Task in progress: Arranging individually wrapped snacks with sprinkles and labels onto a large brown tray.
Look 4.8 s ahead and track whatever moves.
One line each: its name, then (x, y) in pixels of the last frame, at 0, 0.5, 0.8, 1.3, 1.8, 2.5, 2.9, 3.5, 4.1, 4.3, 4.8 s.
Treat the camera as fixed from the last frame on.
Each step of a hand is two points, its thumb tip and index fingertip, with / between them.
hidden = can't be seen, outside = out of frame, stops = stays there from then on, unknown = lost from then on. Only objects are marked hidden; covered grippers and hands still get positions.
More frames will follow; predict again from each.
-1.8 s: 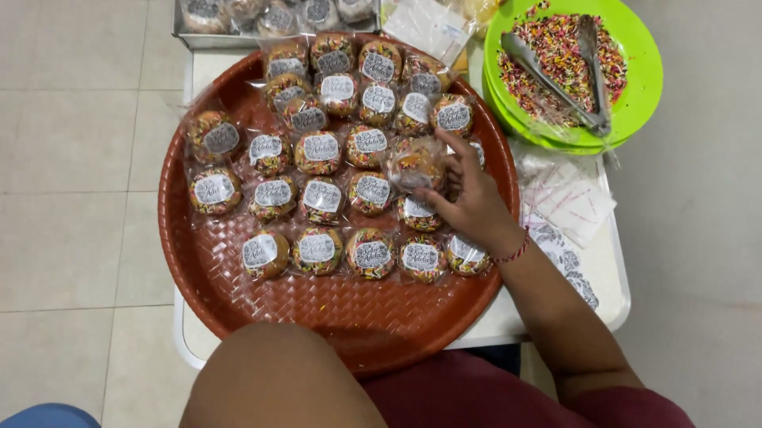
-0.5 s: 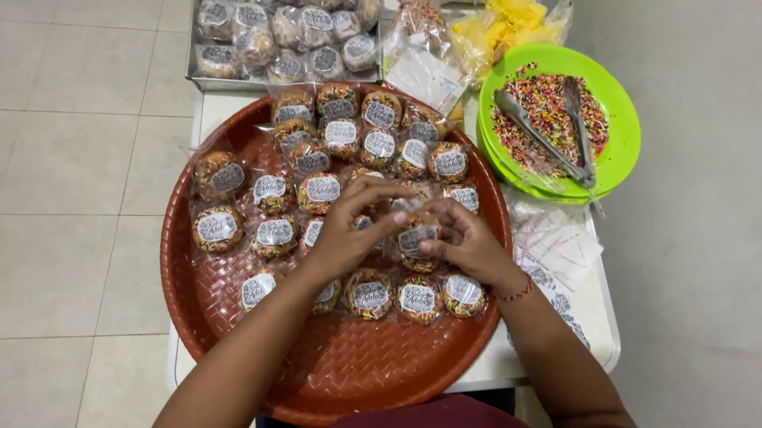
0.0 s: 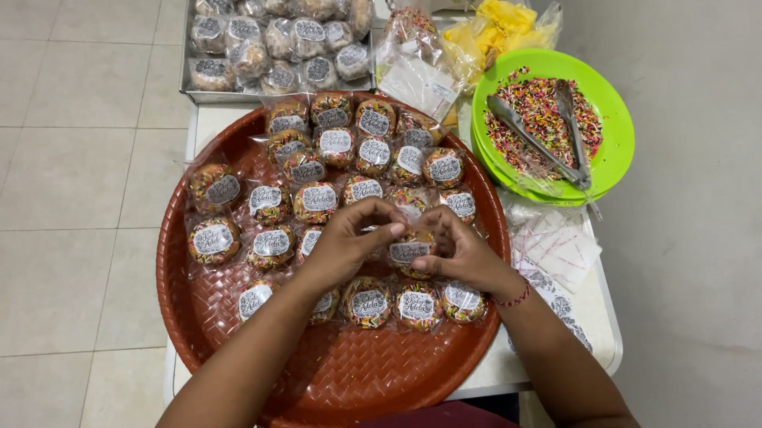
wrapped sprinkle doughnut with label: (411, 251) (404, 283) (400, 286) (399, 303) (394, 291) (398, 304) (394, 300) (358, 234) (345, 220) stops
left hand: (400, 230)/(399, 224) (412, 259)/(415, 253) (413, 260)/(409, 257) (420, 283)/(414, 283) (412, 271)/(406, 266) (419, 284)/(412, 285) (416, 275)/(407, 276) (340, 188)/(344, 195) (319, 178)/(321, 185) stops
right hand: (414, 266)/(417, 227) (429, 233)/(419, 233) (420, 253)/(413, 248) (422, 280)/(427, 279) (424, 251)/(417, 250) (427, 282)/(428, 278) (431, 273)/(436, 268) (466, 220)/(471, 217) (541, 219)/(542, 214) (549, 209)/(547, 207) (575, 186)/(565, 163)

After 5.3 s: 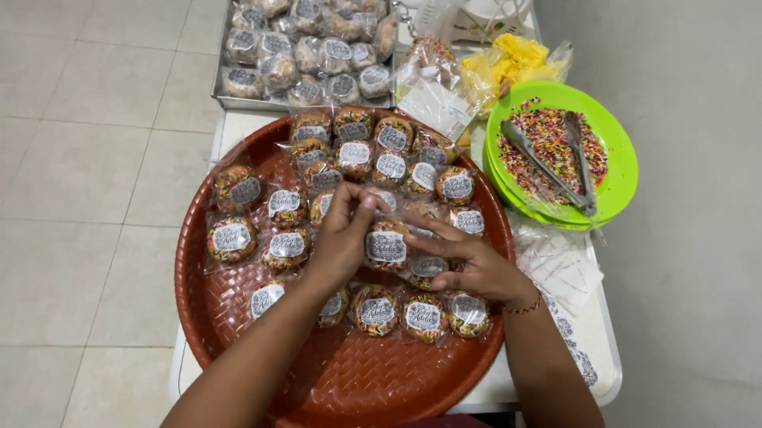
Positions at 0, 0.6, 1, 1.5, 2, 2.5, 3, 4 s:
wrapped sprinkle doughnut with label: (387, 245) (405, 254) (413, 241) (420, 239) (424, 238) (421, 245) (420, 245) (417, 234)
left hand: (370, 200)/(371, 206) (391, 215)/(386, 218) (409, 228)/(390, 202) (409, 232)/(396, 193) (411, 233)/(428, 213) (406, 239)/(420, 215) (410, 256)/(416, 211) (400, 255)/(406, 230)
right hand: (424, 283)/(398, 235) (421, 278)/(408, 243) (426, 264)/(417, 228) (435, 258)/(427, 227) (438, 253)/(431, 224) (436, 259)/(428, 230) (431, 257)/(426, 215) (417, 251)/(420, 222)

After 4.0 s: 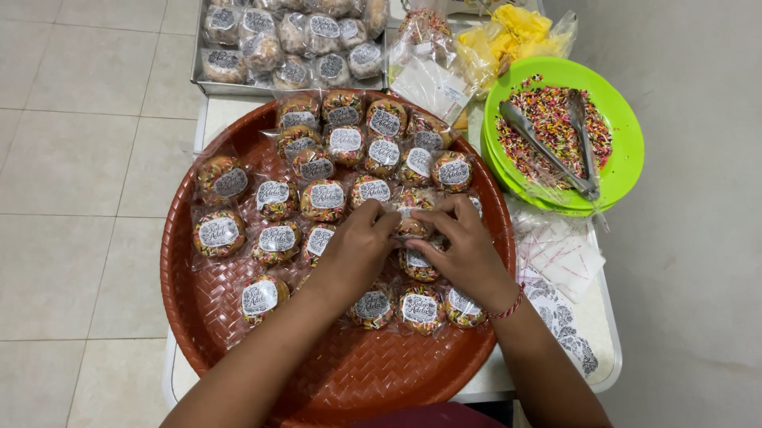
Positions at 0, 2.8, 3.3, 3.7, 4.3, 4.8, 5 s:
wrapped sprinkle doughnut with label: (411, 222) (340, 121) stops
wrapped sprinkle doughnut with label: (275, 197) (275, 197) (275, 197) (275, 197) (272, 196) (244, 129) (251, 129)
right hand: (411, 241)/(413, 210) (405, 236)/(394, 200) (402, 236)/(390, 200) (403, 238)/(390, 201) (404, 237)/(393, 202) stops

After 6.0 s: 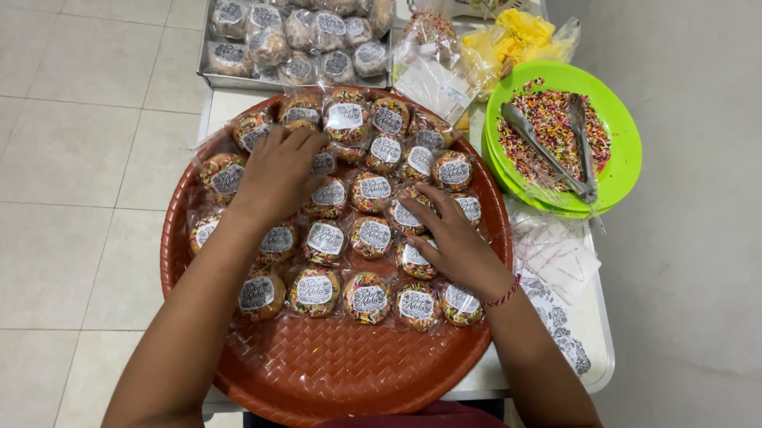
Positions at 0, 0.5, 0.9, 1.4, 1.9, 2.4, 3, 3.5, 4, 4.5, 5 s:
wrapped sprinkle doughnut with label: (345, 120) (345, 120) (345, 120) (345, 120) (345, 120) (348, 119) (350, 101) (319, 199) stops
wrapped sprinkle doughnut with label: (317, 160) (284, 161) (274, 157) (269, 159) stops
wrapped sprinkle doughnut with label: (325, 196) (325, 196) (325, 196) (323, 185) (335, 166) (334, 167) (334, 167) (334, 167) (334, 167) (334, 167) hidden
wrapped sprinkle doughnut with label: (348, 150) (348, 150) (348, 150) (348, 150) (348, 150) (348, 150) (348, 150) (348, 150) (348, 150) (350, 138) (352, 126)
left hand: (323, 182)/(322, 143) (287, 174)/(287, 141) (274, 162)/(262, 136) (318, 205)/(328, 163) (332, 180)/(339, 149) (330, 132)/(331, 103) (334, 111)/(344, 90) (314, 185)/(311, 172) (348, 157)/(351, 128) (364, 139)/(366, 98) (379, 154)/(387, 119)

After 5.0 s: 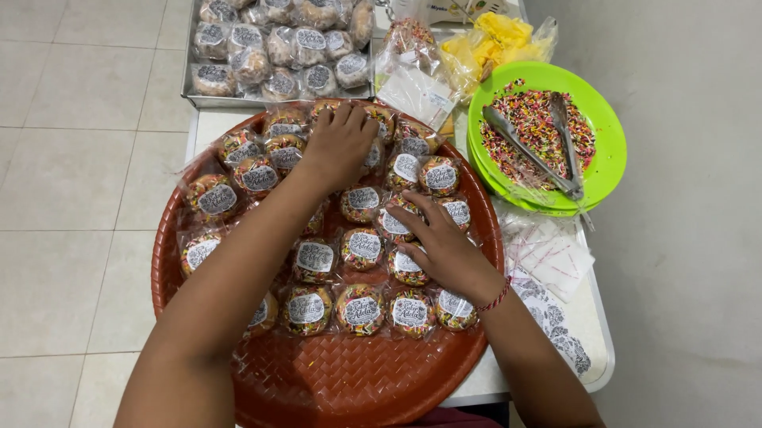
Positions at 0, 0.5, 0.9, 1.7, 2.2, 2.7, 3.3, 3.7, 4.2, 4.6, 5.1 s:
wrapped sprinkle doughnut with label: (373, 159) (373, 159) (373, 159) (360, 160) (362, 147) (362, 147) (362, 147) (362, 147) (362, 147) (362, 147) hidden
wrapped sprinkle doughnut with label: (361, 203) (361, 203) (361, 203) (357, 198) (352, 179) (351, 178) (356, 176) (357, 173) (359, 171) (360, 171) hidden
left hand: (364, 164)/(368, 129) (353, 195)/(356, 172) (353, 225)/(356, 186) (347, 206)/(351, 179) (341, 180)/(343, 168) (339, 176)/(341, 167) (346, 189)/(345, 179) (347, 185)/(346, 181) (347, 184)/(345, 181) (349, 188)/(346, 181) (389, 172)/(382, 153)
right hand: (400, 246)/(386, 209) (399, 246)/(390, 208) (378, 181)/(370, 155) (347, 184)/(360, 144) (381, 141)/(375, 133) (396, 193)/(396, 155) (397, 181)/(393, 141) (430, 173)/(427, 138) (437, 189)/(432, 153) (436, 179)/(433, 148) (410, 186)/(416, 162)

